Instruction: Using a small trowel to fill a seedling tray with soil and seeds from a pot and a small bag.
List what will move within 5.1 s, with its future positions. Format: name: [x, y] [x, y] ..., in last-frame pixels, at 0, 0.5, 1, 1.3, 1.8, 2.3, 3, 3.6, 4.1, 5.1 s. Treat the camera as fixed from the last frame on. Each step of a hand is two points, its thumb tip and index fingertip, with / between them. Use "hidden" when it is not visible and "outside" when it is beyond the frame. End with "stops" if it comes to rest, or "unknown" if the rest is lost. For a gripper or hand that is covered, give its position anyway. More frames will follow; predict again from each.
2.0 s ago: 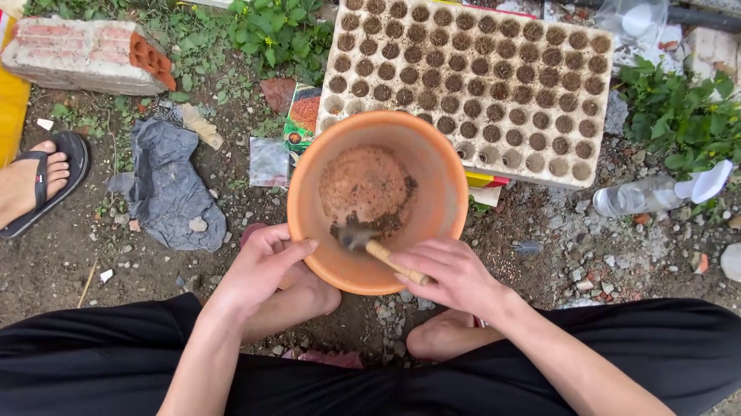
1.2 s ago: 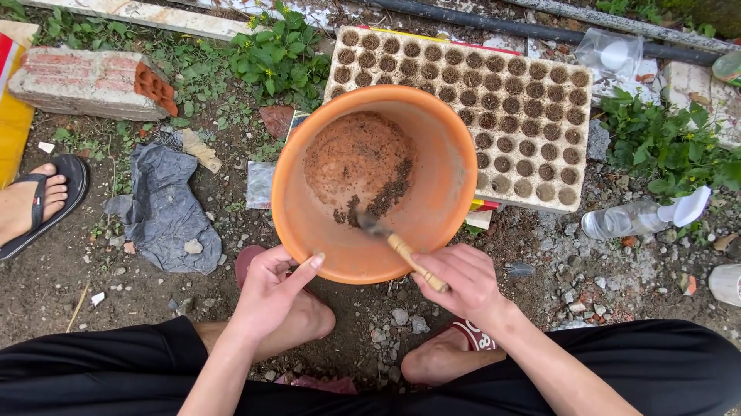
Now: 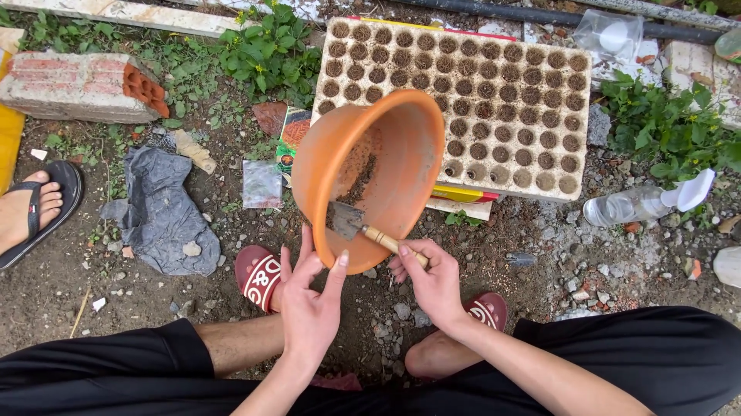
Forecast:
orange plastic pot: [368, 180] [359, 201] [343, 247] [348, 246] [351, 252] [351, 254] [355, 255] [359, 257] stops
small wooden-handled trowel: [376, 236] [409, 211] [450, 153] [443, 143] [422, 146] [426, 153] [437, 142] [438, 139] [430, 144] [438, 133]
left hand: [345, 264]/[346, 261] [317, 265]/[323, 255] [289, 277]/[297, 283] [297, 276]/[303, 282] [303, 278]/[306, 289] [305, 279]/[306, 289] [310, 277]/[309, 287] [313, 279]/[313, 291] [314, 280]/[314, 291] [317, 277]/[318, 285]
right hand: [403, 252]/[396, 249] [449, 226]/[437, 221] [481, 171]/[472, 162] [462, 147]/[461, 145] [439, 166]/[436, 155] [451, 178]/[445, 178] [470, 147]/[464, 136] [463, 150]/[459, 141] [458, 154]/[455, 147] [472, 139]/[465, 141]

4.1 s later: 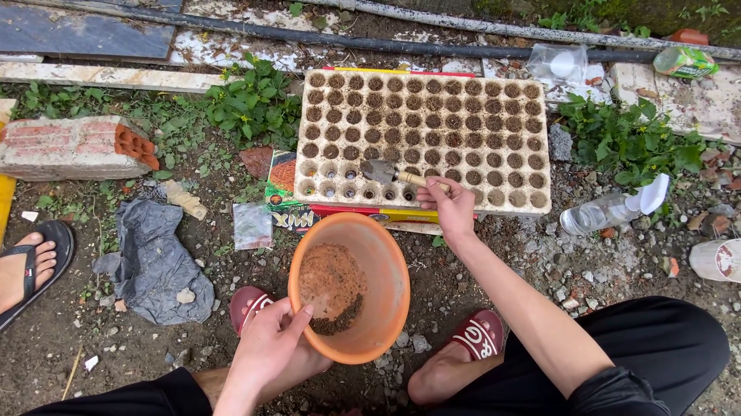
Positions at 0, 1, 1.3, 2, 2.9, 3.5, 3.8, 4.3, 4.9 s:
orange plastic pot: [348, 288] [351, 287] [348, 289] [336, 301] [331, 238] [354, 226] [353, 223] [361, 223] [372, 231]
small wooden-handled trowel: [404, 177] [409, 167] [404, 164] [387, 168] [415, 241] [386, 271] [400, 256] [400, 244] [407, 232]
left hand: [306, 315]/[306, 326] [309, 312]/[310, 319] [306, 315]/[307, 322] [302, 318]/[299, 333] [270, 298]/[283, 284] [295, 293]/[303, 283] [297, 295]/[302, 287] [306, 299]/[309, 286] [315, 300]/[318, 298]
right hand: [430, 183]/[426, 177] [440, 169]/[434, 171] [430, 162]/[423, 167] [407, 190]/[402, 175] [437, 253]/[439, 245] [395, 295]/[394, 291] [408, 280]/[408, 278] [419, 264]/[420, 250] [429, 242]/[429, 224]

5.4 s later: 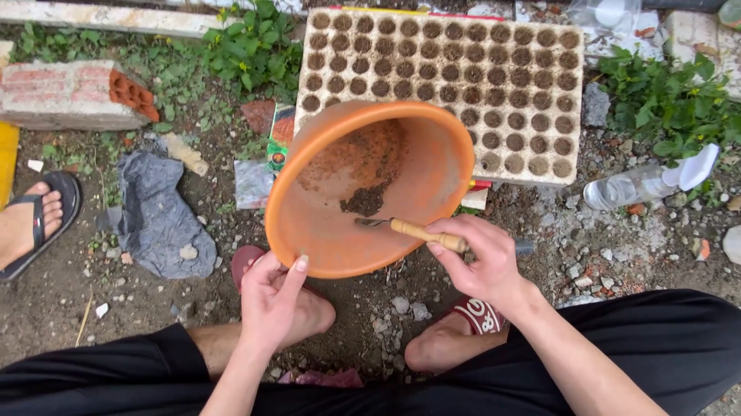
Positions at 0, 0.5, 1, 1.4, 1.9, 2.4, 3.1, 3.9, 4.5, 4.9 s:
orange plastic pot: [369, 190] [368, 192] [369, 199] [370, 199] [366, 192] [351, 188] [347, 253] [360, 268] [358, 273] [390, 284]
small wooden-handled trowel: [408, 229] [415, 217] [428, 208] [414, 222] [407, 216] [372, 226] [416, 188] [425, 116] [425, 101] [423, 108]
left hand: [304, 265]/[307, 250] [304, 269]/[308, 259] [308, 271]/[315, 257] [309, 268]/[317, 256] [309, 268]/[316, 261] [321, 261]/[327, 277] [295, 288]/[300, 281] [327, 285]/[322, 295] [333, 288]/[326, 302] [354, 292]/[349, 299]
right hand: [430, 243]/[430, 229] [425, 242]/[429, 229] [443, 228]/[448, 216] [430, 238]/[430, 231] [423, 234]/[423, 225] [411, 230]/[399, 224] [461, 196]/[451, 191] [451, 105]/[442, 109] [453, 100]/[446, 92] [454, 111]/[445, 100]

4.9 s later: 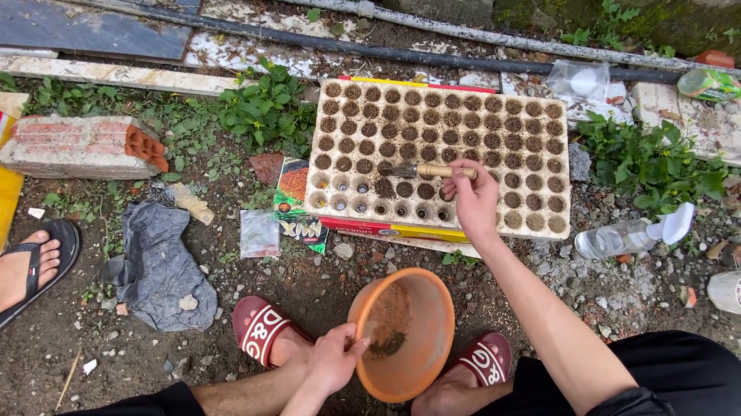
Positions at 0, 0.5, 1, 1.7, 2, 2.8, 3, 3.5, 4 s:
left hand: [363, 342]/[358, 350] [354, 334]/[342, 335] [355, 333]/[325, 304] [359, 335]/[329, 304] [361, 333]/[330, 303] [362, 336]/[327, 297] [364, 334]/[329, 293] stops
right hand: [456, 173]/[447, 164] [454, 180]/[445, 172] [465, 175]/[453, 167] [457, 174]/[445, 168] [466, 169]/[454, 173] [446, 158]/[438, 162] [449, 157]/[441, 159] [472, 160]/[466, 166] [453, 145]/[445, 144]

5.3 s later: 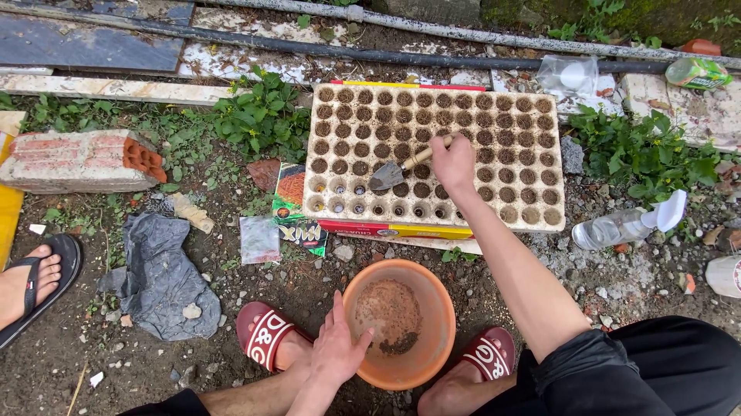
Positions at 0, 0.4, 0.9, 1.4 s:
small wooden-handled trowel: [412, 162] [426, 155] [413, 191] [413, 195]
right hand: [438, 143]/[432, 146] [462, 136]/[451, 139] [433, 200]/[434, 194] [424, 213]/[427, 206]

